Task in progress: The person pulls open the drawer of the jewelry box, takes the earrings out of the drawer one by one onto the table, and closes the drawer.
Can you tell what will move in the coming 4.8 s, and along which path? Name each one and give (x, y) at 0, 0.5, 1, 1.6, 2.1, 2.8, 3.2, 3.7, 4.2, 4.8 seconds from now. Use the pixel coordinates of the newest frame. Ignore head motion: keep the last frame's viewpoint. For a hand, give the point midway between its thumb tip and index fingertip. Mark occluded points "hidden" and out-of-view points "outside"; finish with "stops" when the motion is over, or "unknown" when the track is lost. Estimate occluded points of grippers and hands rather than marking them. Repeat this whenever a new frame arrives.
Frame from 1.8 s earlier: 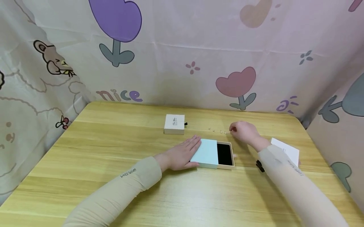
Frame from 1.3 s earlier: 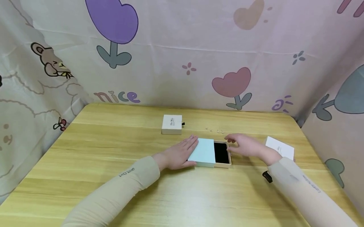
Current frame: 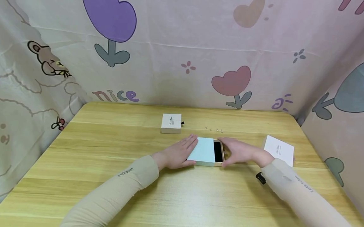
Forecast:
light blue jewelry box: (204, 151) (203, 151) (203, 151) (202, 151) (195, 151) (171, 141) (170, 138) (169, 135) stops
large white jewelry box: (279, 151) (279, 151) (279, 151) (279, 151) (279, 151) (279, 151) (279, 151) (280, 156) (278, 154) (263, 153)
right hand: (217, 152) (211, 151) (215, 152) (208, 159) (215, 156) (245, 144) (257, 144) (265, 144) (279, 154) (263, 153)

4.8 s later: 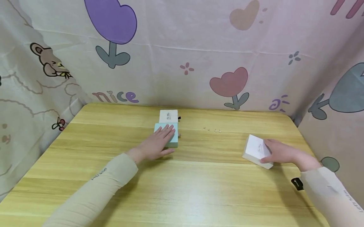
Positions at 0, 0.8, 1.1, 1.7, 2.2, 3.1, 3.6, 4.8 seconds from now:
large white jewelry box: (259, 151) (245, 151) (233, 149) (218, 148) (212, 148) (208, 147) stops
right hand: (260, 152) (252, 154) (240, 151) (225, 149) (219, 150) unknown

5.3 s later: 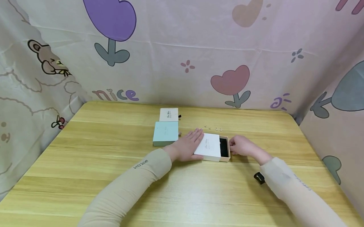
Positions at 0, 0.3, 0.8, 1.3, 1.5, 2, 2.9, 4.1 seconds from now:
pearl drop earring: (221, 143) (221, 143) (221, 143) (221, 143) (221, 143) (224, 144) (231, 125) (231, 131)
right hand: (227, 151) (230, 151) (234, 152) (236, 151) (236, 138) (225, 144) (232, 126) (230, 133)

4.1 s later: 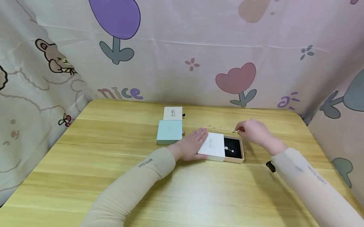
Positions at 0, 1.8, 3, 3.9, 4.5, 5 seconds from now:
pearl drop earring: (229, 149) (241, 131) stops
right hand: (235, 133) (240, 131) (238, 129) (238, 149) (233, 148) (226, 147)

